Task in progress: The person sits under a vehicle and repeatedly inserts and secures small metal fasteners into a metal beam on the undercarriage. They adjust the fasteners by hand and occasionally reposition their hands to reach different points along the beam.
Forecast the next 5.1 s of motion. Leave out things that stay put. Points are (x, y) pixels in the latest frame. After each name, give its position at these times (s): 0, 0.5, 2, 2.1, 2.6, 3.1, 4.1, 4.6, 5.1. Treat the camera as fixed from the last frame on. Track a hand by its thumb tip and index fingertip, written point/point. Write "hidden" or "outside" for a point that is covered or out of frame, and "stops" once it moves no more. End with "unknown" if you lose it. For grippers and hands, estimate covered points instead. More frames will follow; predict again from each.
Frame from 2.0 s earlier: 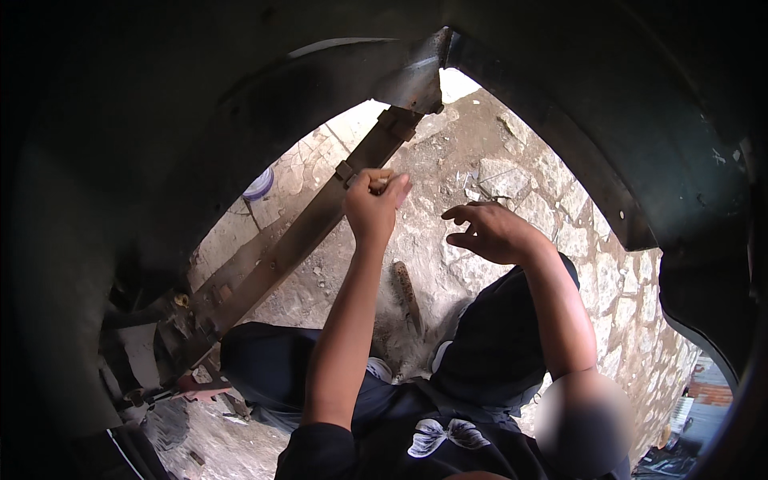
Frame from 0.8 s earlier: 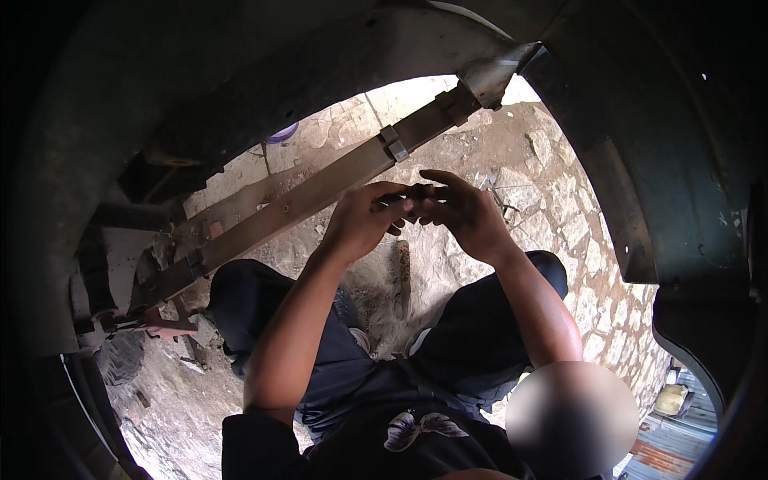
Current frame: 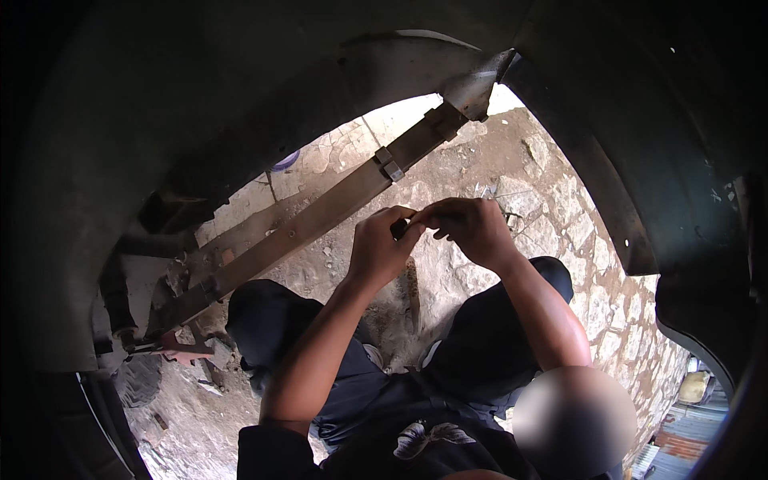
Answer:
small reddish-brown piece of sandpaper: (414, 221) (438, 206) (460, 150) (463, 145) (452, 141) (452, 126) hidden hidden (448, 134)
left hand: (418, 227)/(415, 220) (418, 218)/(424, 210) (439, 197)/(447, 190) (440, 196)/(448, 190) (400, 179)/(406, 169) (393, 183)/(398, 174) (406, 193)/(411, 186) (422, 195)/(428, 188) (408, 196)/(410, 196)
right hand: (431, 218)/(423, 215) (455, 210)/(458, 206) (457, 140)/(462, 144) (463, 137)/(468, 141) (454, 134)/(457, 148) (447, 122)/(459, 141) (440, 123)/(482, 133) (436, 124)/(456, 139) (445, 126)/(439, 151)

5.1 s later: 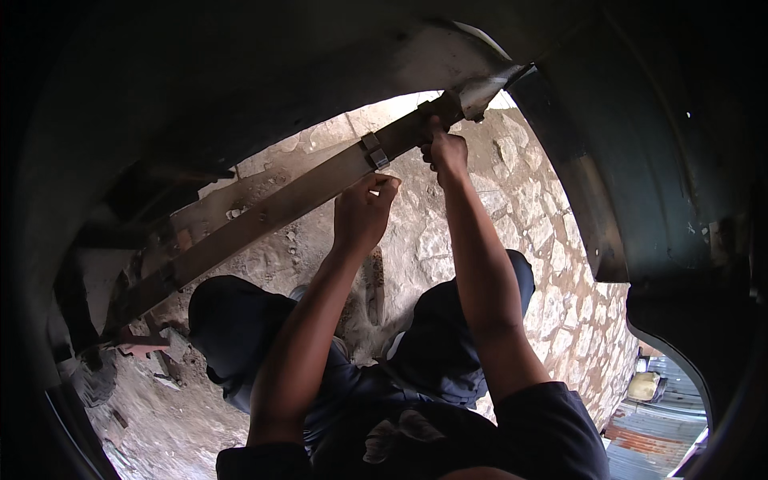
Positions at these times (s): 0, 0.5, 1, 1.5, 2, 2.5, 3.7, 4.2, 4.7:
small reddish-brown piece of sandpaper: (432, 125) (434, 122) (439, 127) (433, 122) (422, 221) (423, 193) (435, 117) stops
left hand: (393, 183)/(392, 184) (411, 202)/(399, 205) (430, 212)/(417, 208) (397, 177)/(390, 181) (386, 188)/(383, 192) (394, 181)/(391, 186) (355, 156)/(374, 166) (360, 160)/(378, 168) (364, 166)/(376, 170)
right hand: (431, 116)/(419, 141) (434, 118)/(439, 141) (438, 122)/(433, 144) (434, 114)/(425, 138) (426, 209)/(412, 227) (424, 186)/(414, 194) (434, 113)/(437, 138) (433, 108)/(441, 132) (428, 113)/(442, 132)

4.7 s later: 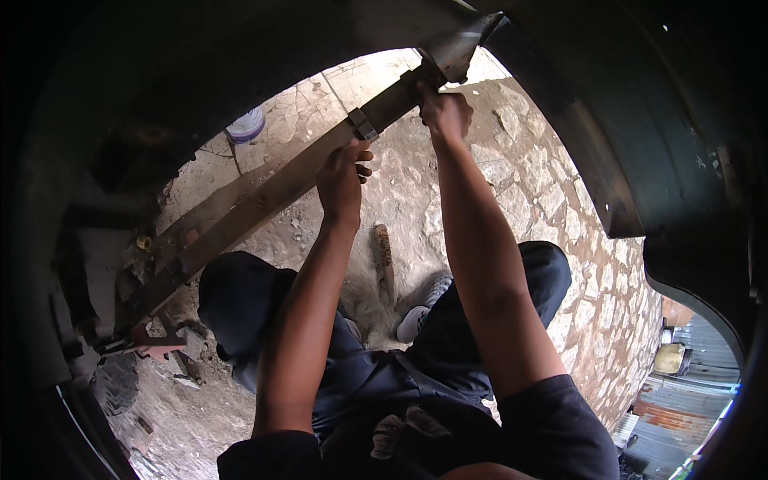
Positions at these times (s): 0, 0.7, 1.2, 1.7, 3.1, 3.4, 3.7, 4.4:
small reddish-brown piece of sandpaper: (422, 89) (419, 91) (420, 91) (421, 90) (277, 258) (291, 241) (309, 279) (315, 266)
left hand: (353, 140)/(367, 144) (345, 140)/(360, 140) (349, 136)/(364, 137) (370, 143)/(381, 145) (278, 271)/(265, 261) (279, 239)/(275, 235) (297, 270)/(293, 261) (300, 256)/(295, 241)
right hand: (417, 84)/(434, 102) (414, 86)/(431, 110) (415, 83)/(431, 111) (418, 84)/(431, 107) (277, 263)/(277, 270) (290, 243)/(286, 237) (319, 280)/(303, 267) (321, 258)/(313, 239)

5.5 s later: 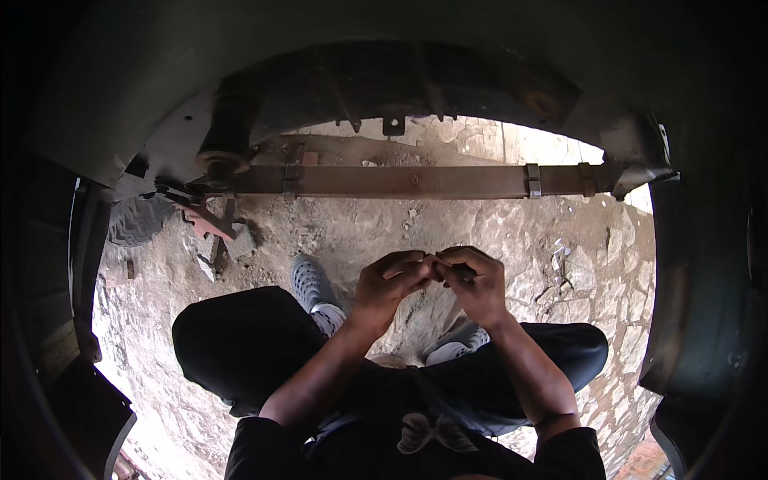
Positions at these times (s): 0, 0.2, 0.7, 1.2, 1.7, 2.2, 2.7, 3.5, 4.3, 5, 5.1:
small reddish-brown piece of sandpaper: (432, 266) (416, 279) (403, 287) (406, 296) (442, 216) (421, 199) (400, 198) (437, 194) (402, 237) (459, 250) (480, 249)
left hand: (421, 267)/(423, 260) (409, 277)/(408, 265) (397, 281)/(396, 274) (402, 287)/(404, 283) (399, 216)/(404, 216) (385, 220)/(391, 218) (371, 218)/(379, 215) (377, 224)/(384, 223) (401, 242)/(397, 236) (458, 253)/(460, 245) (477, 252)/(480, 249)
right hand: (444, 269)/(440, 257) (421, 290)/(423, 271) (403, 293)/(400, 284) (409, 294)/(398, 301) (441, 205)/(432, 226) (421, 188)/(414, 208) (403, 188)/(398, 211) (435, 184)/(424, 206) (400, 246)/(408, 234) (473, 234)/(463, 232) (500, 226)/(491, 228)

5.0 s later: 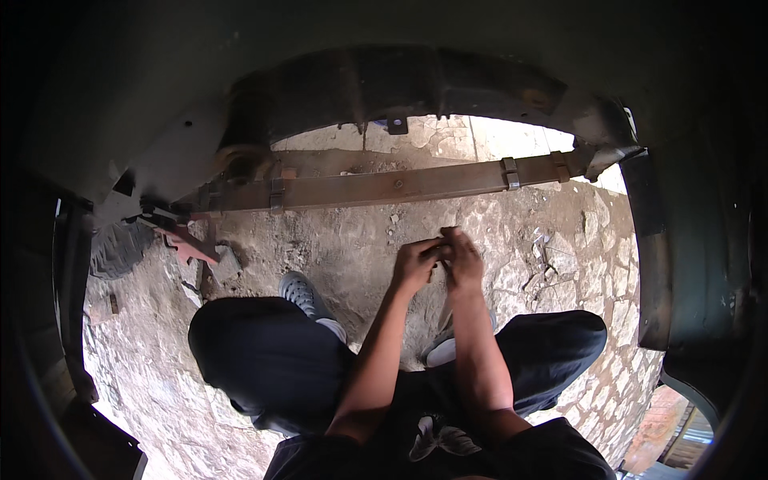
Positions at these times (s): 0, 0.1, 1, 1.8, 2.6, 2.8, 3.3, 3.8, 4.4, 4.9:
small reddish-brown piece of sandpaper: (445, 246) (466, 243) (440, 183) (448, 234) (454, 263) (455, 270) (454, 264) (449, 276) (444, 275) (448, 263)
left hand: (445, 249)/(445, 242) (464, 245)/(466, 243) (418, 233)/(426, 226) (441, 232)/(447, 235) (446, 258)/(447, 258) (453, 255)/(455, 271) (442, 256)/(438, 283) (433, 261)/(436, 290) (435, 261)/(436, 287) (442, 277)/(437, 256)
right hand: (457, 229)/(447, 229) (483, 218)/(474, 221) (433, 186)/(441, 178) (451, 236)/(455, 229) (461, 268)/(456, 250) (466, 263)/(459, 249) (460, 264)/(452, 252) (458, 276)/(449, 258) (457, 283)/(447, 260) (458, 270)/(448, 256)

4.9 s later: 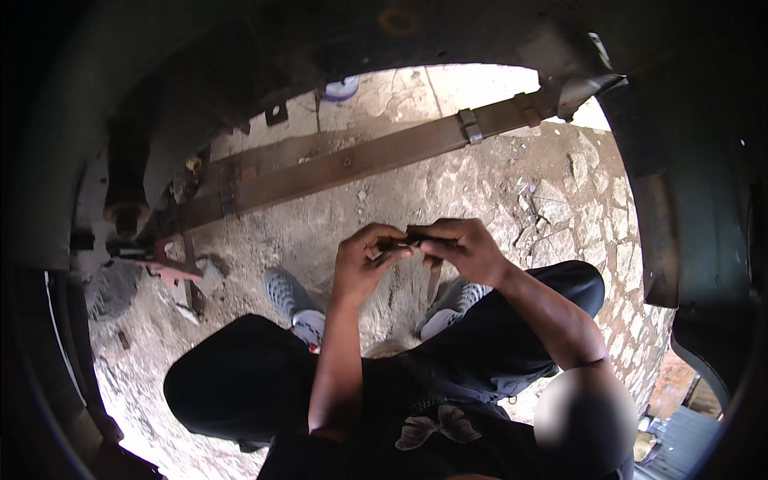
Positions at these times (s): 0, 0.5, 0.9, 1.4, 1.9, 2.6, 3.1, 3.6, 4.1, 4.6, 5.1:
small reddish-brown piece of sandpaper: (412, 239) (411, 238) (414, 232) (385, 150) (384, 158) (384, 138) (388, 160) (392, 156) (387, 143) (381, 135) (380, 138)
left hand: (407, 254)/(400, 232) (405, 239)/(405, 233) (408, 232)/(408, 230) (347, 175)/(343, 164) (359, 175)/(348, 150) stops
right hand: (421, 245)/(410, 231) (418, 253)/(409, 236) (419, 242)/(420, 224) (382, 154)/(378, 148) (385, 155)/(379, 153) (386, 142)/(382, 143) (386, 157)/(384, 159) (388, 153)/(387, 155) (387, 145)/(385, 147) (384, 135)/(382, 134) (384, 137)/(381, 138)

